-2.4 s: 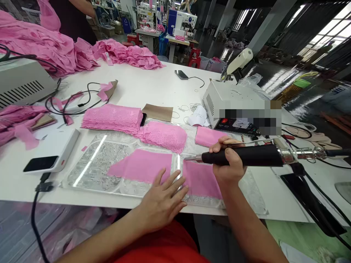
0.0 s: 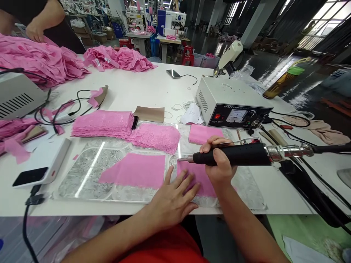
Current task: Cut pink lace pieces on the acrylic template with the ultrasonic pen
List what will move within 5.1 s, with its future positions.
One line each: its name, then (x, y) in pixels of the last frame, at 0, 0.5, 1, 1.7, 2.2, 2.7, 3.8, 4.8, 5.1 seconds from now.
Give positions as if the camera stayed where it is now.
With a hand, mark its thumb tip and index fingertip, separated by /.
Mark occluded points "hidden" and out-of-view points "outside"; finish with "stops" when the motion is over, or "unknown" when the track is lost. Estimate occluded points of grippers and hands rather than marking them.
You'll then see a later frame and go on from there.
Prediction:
black ultrasonic pen: (241, 155) (240, 154) (312, 171) (305, 173) (311, 175) (305, 173) outside outside outside
left hand: (198, 206)/(199, 185) (198, 205)/(200, 185) (197, 202)/(201, 186) (199, 203)/(201, 186) (198, 203)/(202, 186) (198, 204)/(201, 187) (185, 190)/(190, 177) stops
right hand: (214, 149)/(215, 146) (212, 149)/(213, 148) (276, 159)/(275, 155) (268, 162)/(268, 157) (272, 163)/(272, 157) (267, 162)/(268, 160) (318, 187)/(311, 179) (325, 197)/(319, 188) (310, 188)/(306, 180)

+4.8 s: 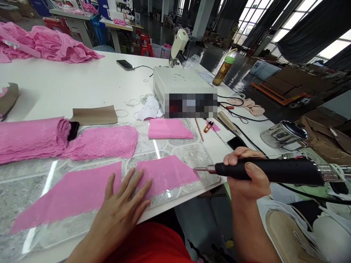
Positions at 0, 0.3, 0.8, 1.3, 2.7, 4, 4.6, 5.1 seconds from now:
black ultrasonic pen: (277, 171) (265, 165) (258, 163) (246, 155) (226, 149) (202, 147) (192, 154) (185, 154)
left hand: (147, 198)/(152, 181) (147, 198)/(152, 181) (148, 199)/(152, 182) (149, 200)/(151, 183) (147, 205)/(148, 187) (145, 211)/(146, 191) (143, 224)/(146, 201) (143, 224)/(145, 201)
right hand: (246, 164)/(242, 158) (236, 161)/(234, 154) (230, 158)/(229, 156) (220, 152)/(218, 147) (199, 148)/(199, 142) (174, 150)/(174, 145) (164, 159)/(161, 153) (156, 160)/(153, 156)

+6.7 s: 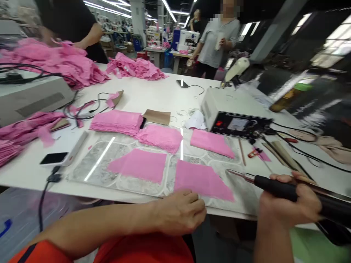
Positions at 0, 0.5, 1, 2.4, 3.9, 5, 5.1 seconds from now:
layered pink lace panel: (201, 180) (201, 180) (174, 157) (137, 167) hidden hidden hidden
sheer pink lace piece: hidden hidden hidden hidden (150, 139) (137, 165) (137, 165)

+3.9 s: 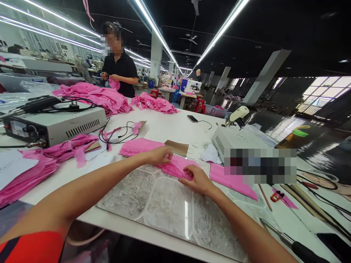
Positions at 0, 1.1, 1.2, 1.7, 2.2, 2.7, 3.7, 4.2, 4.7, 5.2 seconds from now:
sheer pink lace piece: (174, 168) (166, 192) stops
sheer pink lace piece: hidden hidden hidden (177, 167) (215, 173) (235, 215) (236, 219) (236, 219) (236, 219) hidden
plain pink fabric piece: hidden hidden hidden hidden hidden hidden (229, 174) (234, 175) (236, 215) (238, 219)
left hand: (169, 161)/(169, 162) (166, 163)/(164, 163) (167, 160)/(164, 162) (178, 158)/(179, 159) (199, 177)/(198, 176) (205, 216)/(208, 218) (222, 173)/(219, 170) (221, 179)/(219, 181) (216, 218)/(215, 224) (217, 220)/(214, 224)
right hand: (180, 178)/(183, 172) (183, 174)/(180, 173) (183, 176)/(180, 175) (178, 159)/(175, 160) (229, 173)/(227, 173) (259, 226)/(252, 218) (235, 179)/(230, 177) (243, 187)/(236, 184) (262, 237)/(249, 229) (267, 247)/(257, 233)

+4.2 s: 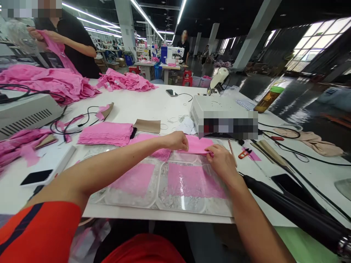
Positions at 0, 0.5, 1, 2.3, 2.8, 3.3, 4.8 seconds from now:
plain pink fabric piece: (197, 145) (195, 181) (196, 183) (188, 175) (191, 174) (198, 185) (181, 188)
left hand: (186, 151)/(185, 153) (177, 187)/(175, 192) (179, 188)/(176, 193) (219, 200)/(218, 201) (218, 188)/(216, 195) (218, 177)/(214, 179) (99, 177)/(107, 171)
right hand: (209, 153)/(203, 152) (218, 192)/(209, 188) (221, 199)/(215, 191) (232, 197)/(228, 197) (232, 197)/(228, 197) (227, 196)/(222, 195) (139, 195)/(134, 200)

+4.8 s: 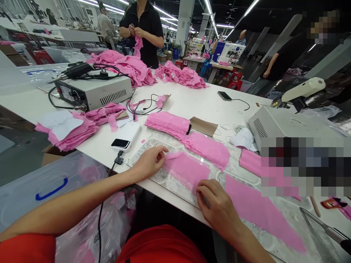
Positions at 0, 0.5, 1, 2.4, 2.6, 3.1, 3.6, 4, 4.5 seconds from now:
plain pink fabric piece: (261, 208) (261, 208) (261, 208) (272, 204) (274, 206) (272, 204) (272, 205) (270, 204) (280, 209)
plain pink fabric piece: (186, 168) (185, 168) (185, 169) (182, 159) stops
left hand: (164, 158)/(169, 154) (163, 157)/(167, 152) (161, 157)/(167, 152) (238, 197)/(249, 195) (240, 198)/(252, 193) (238, 197)/(252, 193) (241, 200)/(251, 193) (242, 200)/(251, 192) (264, 215)/(269, 203)
right hand: (201, 191)/(196, 193) (207, 188)/(202, 189) (206, 186)/(202, 187) (322, 241)/(313, 235) (319, 242)/(311, 240) (308, 234)/(305, 240) (313, 233)/(308, 237) (307, 224)/(300, 226) (311, 227)/(297, 218)

